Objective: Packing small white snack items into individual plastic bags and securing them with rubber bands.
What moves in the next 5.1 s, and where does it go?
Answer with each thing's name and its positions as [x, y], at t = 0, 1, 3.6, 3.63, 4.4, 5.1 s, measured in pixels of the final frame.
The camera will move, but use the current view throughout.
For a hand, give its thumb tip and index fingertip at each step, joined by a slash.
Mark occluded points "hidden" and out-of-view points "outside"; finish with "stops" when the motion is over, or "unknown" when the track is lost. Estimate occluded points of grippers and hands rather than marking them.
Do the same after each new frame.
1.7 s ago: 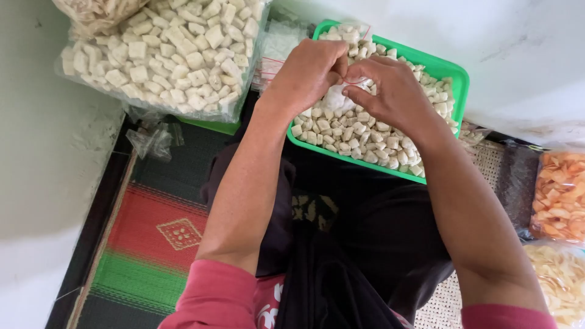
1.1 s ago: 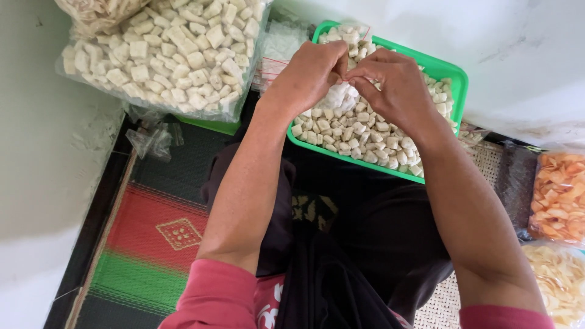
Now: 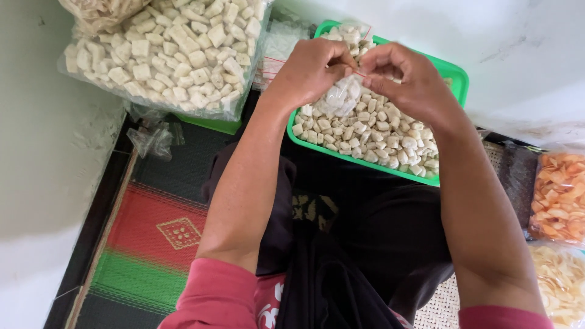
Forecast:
small clear zip bag of white snacks: [342, 94] [361, 100] hidden hidden hidden hidden
left hand: [352, 71]/[355, 74] [374, 77]/[366, 83] outside outside outside outside
right hand: [364, 80]/[363, 68] [376, 81]/[375, 84] [542, 122]/[542, 112] [540, 112]/[539, 103] [291, 49]/[294, 53] [296, 31]/[301, 36]

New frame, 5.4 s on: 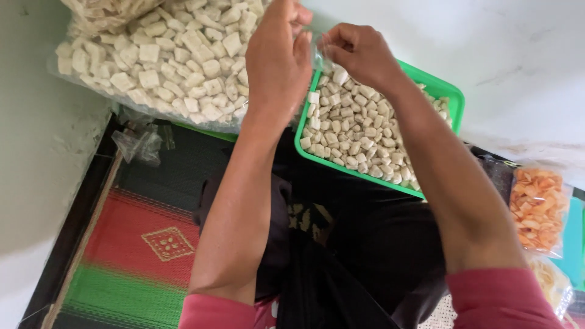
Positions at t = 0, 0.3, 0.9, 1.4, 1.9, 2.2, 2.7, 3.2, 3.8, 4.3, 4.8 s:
small clear zip bag with red seal: [322, 55] [368, 65] [384, 93] [369, 100] [361, 90] [359, 60] [353, 66] [356, 73] [367, 92] [364, 94] [364, 81]
white snack piece: hidden hidden hidden hidden hidden hidden hidden [391, 80] [390, 67] hidden hidden
left hand: [307, 31]/[309, 20] [360, 63]/[354, 46] [389, 80]/[420, 48] [359, 80]/[362, 85] [352, 72]/[355, 79] [332, 44]/[349, 35] [321, 56]/[346, 43] [327, 58]/[341, 58] [350, 79]/[359, 78] [349, 76]/[362, 78] [342, 70]/[351, 71]
right hand: [323, 48]/[323, 50] [380, 54]/[384, 20] [403, 61]/[402, 73] [394, 67]/[392, 78] [381, 85]/[379, 78] [359, 93]/[351, 89] [335, 118]/[335, 103] [397, 81]/[387, 76] [395, 66]/[402, 64] [377, 90]/[375, 83] [419, 61]/[410, 60]

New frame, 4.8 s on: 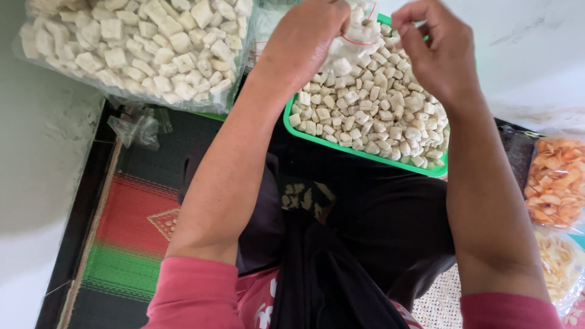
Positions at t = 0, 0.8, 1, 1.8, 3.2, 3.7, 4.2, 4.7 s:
small clear zip bag with red seal: [346, 53] [339, 51] [344, 57] [350, 69] [345, 63] [348, 65] [351, 77] [344, 57]
left hand: [323, 42]/[330, 42] [306, 44]/[323, 42] [308, 44]/[325, 45] [327, 51]/[345, 50] [312, 45]/[328, 51] [320, 47]/[333, 51] [333, 57]/[347, 60] [305, 44]/[325, 43]
right hand: [406, 25]/[396, 25] [363, 88]/[361, 84] [395, 26]/[398, 26] [379, 52]/[358, 50] [369, 95]/[374, 92] [392, 37]/[401, 31] [375, 61]/[361, 59] [408, 34]/[385, 29]

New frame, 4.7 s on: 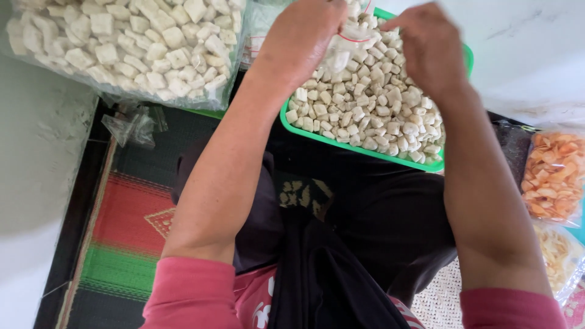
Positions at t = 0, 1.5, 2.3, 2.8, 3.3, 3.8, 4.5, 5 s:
small clear zip bag with red seal: [342, 51] [336, 56] [347, 67] [347, 65] [351, 62] [338, 67] [329, 75] [326, 45]
white snack piece: hidden [373, 51] [366, 41] hidden hidden hidden hidden hidden
left hand: [302, 39]/[323, 37] [308, 36]/[324, 41] [328, 45]/[345, 52] [352, 40]/[352, 42] [338, 42]/[342, 46] [307, 50]/[323, 55] [323, 41]/[328, 43] [284, 37]/[308, 27]
right hand: [407, 27]/[384, 23] [376, 50]/[376, 50] [370, 45]/[371, 40] [365, 58]/[363, 38] [376, 47]/[359, 50] [362, 59]/[341, 57] [341, 55]/[336, 53] [348, 61]/[341, 59]

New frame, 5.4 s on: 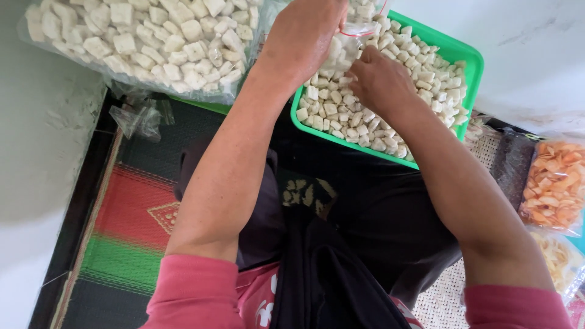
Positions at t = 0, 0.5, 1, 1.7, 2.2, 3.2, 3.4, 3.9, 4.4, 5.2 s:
small clear zip bag with red seal: [344, 50] [343, 51] [349, 62] [355, 65] [350, 55] [353, 60] [355, 68] [358, 67] [348, 52] [348, 53]
white snack piece: hidden hidden hidden hidden hidden [384, 33] [372, 45] hidden hidden hidden
left hand: [309, 33]/[331, 31] [310, 33]/[329, 36] [328, 41]/[338, 46] [332, 42]/[349, 45] [306, 42]/[331, 41] [326, 42]/[339, 46] [334, 45]/[348, 48] [334, 44]/[350, 45] [313, 40]/[332, 32] [309, 34]/[331, 36]
right hand: [348, 85]/[354, 73] [345, 83]/[347, 76] [388, 42]/[386, 32] [389, 52]/[364, 46] [385, 49]/[375, 55] [389, 31]/[387, 22] [378, 50]/[381, 41] [394, 45]/[367, 46] [409, 24]/[391, 29] [347, 98]/[349, 87]

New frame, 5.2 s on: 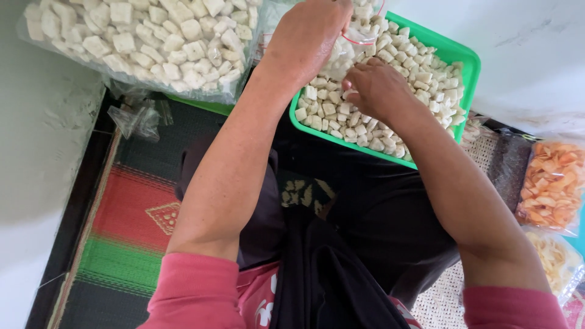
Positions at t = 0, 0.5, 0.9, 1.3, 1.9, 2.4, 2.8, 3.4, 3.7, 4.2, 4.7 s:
small clear zip bag with red seal: [346, 54] [353, 62] [355, 69] [354, 72] [346, 55] [345, 53] [344, 54] [353, 68] [353, 69] [355, 61] [347, 35]
white snack piece: [348, 93] [384, 32] hidden hidden hidden hidden hidden hidden hidden hidden hidden
white snack piece: hidden hidden hidden hidden hidden hidden [367, 67] [372, 42] hidden hidden hidden
left hand: [307, 35]/[328, 36] [319, 47]/[336, 45] [337, 45]/[351, 46] [335, 49]/[351, 45] [307, 41]/[334, 34] [311, 34]/[330, 36] [303, 38]/[327, 36] [332, 53]/[342, 52] [331, 51]/[343, 53] [333, 54]/[344, 49] [335, 49]/[339, 48]
right hand: [344, 99]/[346, 87] [392, 31]/[393, 23] [375, 45]/[375, 45] [381, 53]/[361, 51] [353, 71]/[355, 76] [340, 91]/[358, 93] [360, 69]/[361, 64] [378, 45]/[380, 38] [375, 45]/[371, 45] [371, 55]/[373, 35] [398, 26]/[394, 25]

